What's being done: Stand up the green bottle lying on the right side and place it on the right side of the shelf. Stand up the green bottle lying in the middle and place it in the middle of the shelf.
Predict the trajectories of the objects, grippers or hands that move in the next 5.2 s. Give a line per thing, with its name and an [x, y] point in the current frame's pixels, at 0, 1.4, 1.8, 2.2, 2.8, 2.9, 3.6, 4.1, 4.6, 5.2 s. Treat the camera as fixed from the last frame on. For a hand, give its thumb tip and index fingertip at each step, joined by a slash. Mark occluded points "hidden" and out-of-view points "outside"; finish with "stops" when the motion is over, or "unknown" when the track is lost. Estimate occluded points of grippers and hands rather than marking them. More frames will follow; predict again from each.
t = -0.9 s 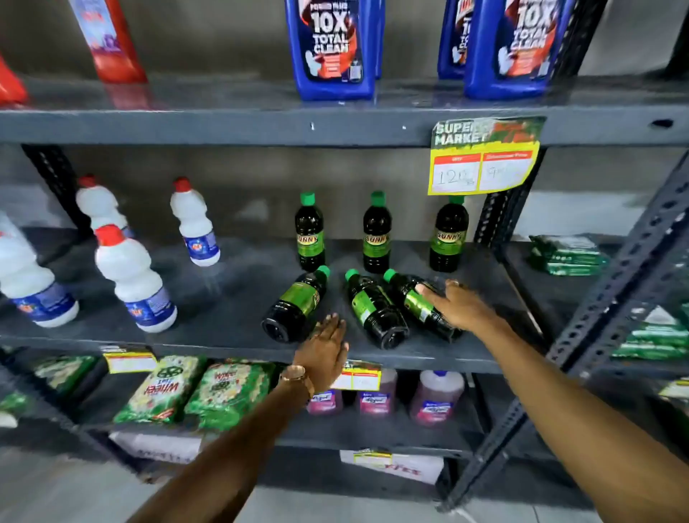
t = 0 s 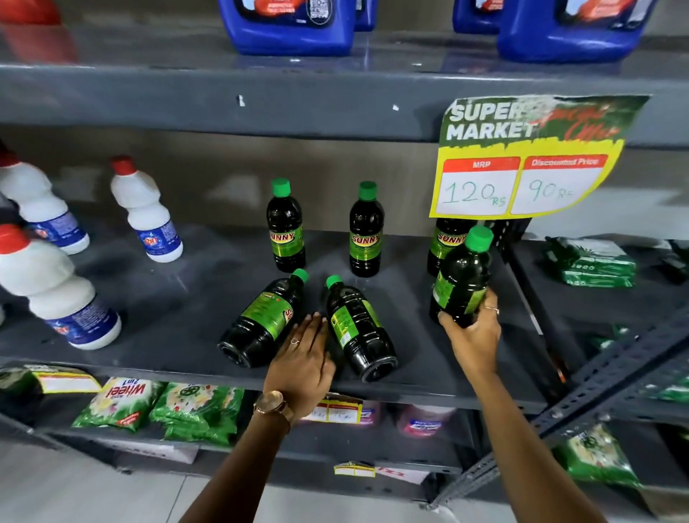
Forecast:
dark bottle with green cap and label: [461, 280] [475, 305] [489, 340] stops
dark bottle with green cap and label: [358, 328] [358, 328] [358, 328] [358, 328] [351, 327] [349, 326] [369, 285] [366, 278] [362, 311] [363, 334]
left hand: [328, 352]/[324, 314] [328, 353]/[323, 318] [329, 354]/[323, 321] [325, 351]/[320, 320] [224, 306]/[231, 286] [224, 313]/[227, 291] [234, 311]/[230, 287] stops
right hand: [436, 311]/[474, 286] [439, 337]/[481, 320] [445, 368]/[492, 354] [442, 369]/[506, 355] [330, 327]/[364, 328] [329, 328]/[357, 329] [338, 311]/[383, 292] [329, 303]/[386, 299] [335, 343]/[372, 332] [321, 387]/[371, 383]

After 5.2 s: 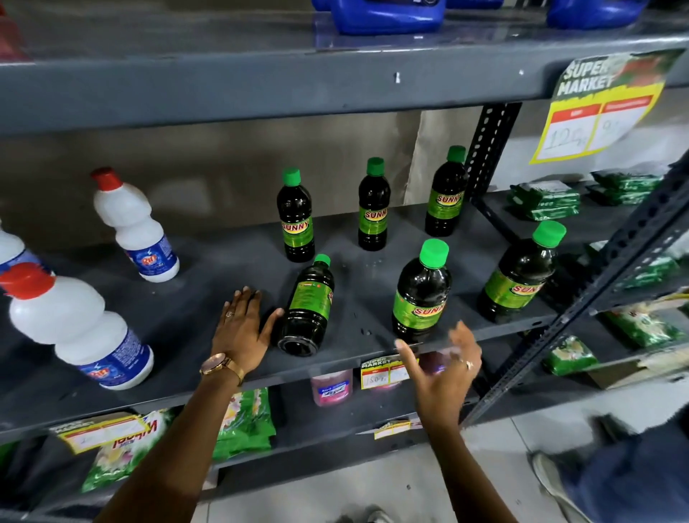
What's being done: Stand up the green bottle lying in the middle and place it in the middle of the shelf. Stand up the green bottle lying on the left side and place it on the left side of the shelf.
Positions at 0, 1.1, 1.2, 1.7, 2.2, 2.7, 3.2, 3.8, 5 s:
dark bottle with green cap and label: [520, 275] [520, 275] [520, 275] [520, 275] [520, 275] [520, 275] [520, 275] [520, 275] [504, 275]
dark bottle with green cap and label: [308, 306] [306, 258] [312, 262] [310, 262] [310, 265] [319, 304] [311, 306] [302, 309] [305, 310]
left hand: [273, 311]/[256, 290] [259, 317]/[248, 291] [259, 318]/[247, 291] [260, 318]/[248, 292] [259, 318]/[248, 293] [259, 319]/[248, 294] [258, 323]/[248, 297] [330, 360]/[291, 336] [438, 338]/[389, 309]
right hand: [395, 350]/[431, 335] [283, 292]/[323, 268] [285, 295]/[326, 268] [285, 305]/[317, 271] [294, 317]/[314, 285] [308, 365]/[325, 313] [304, 372]/[324, 310] [398, 347]/[421, 311] [481, 326]/[501, 298]

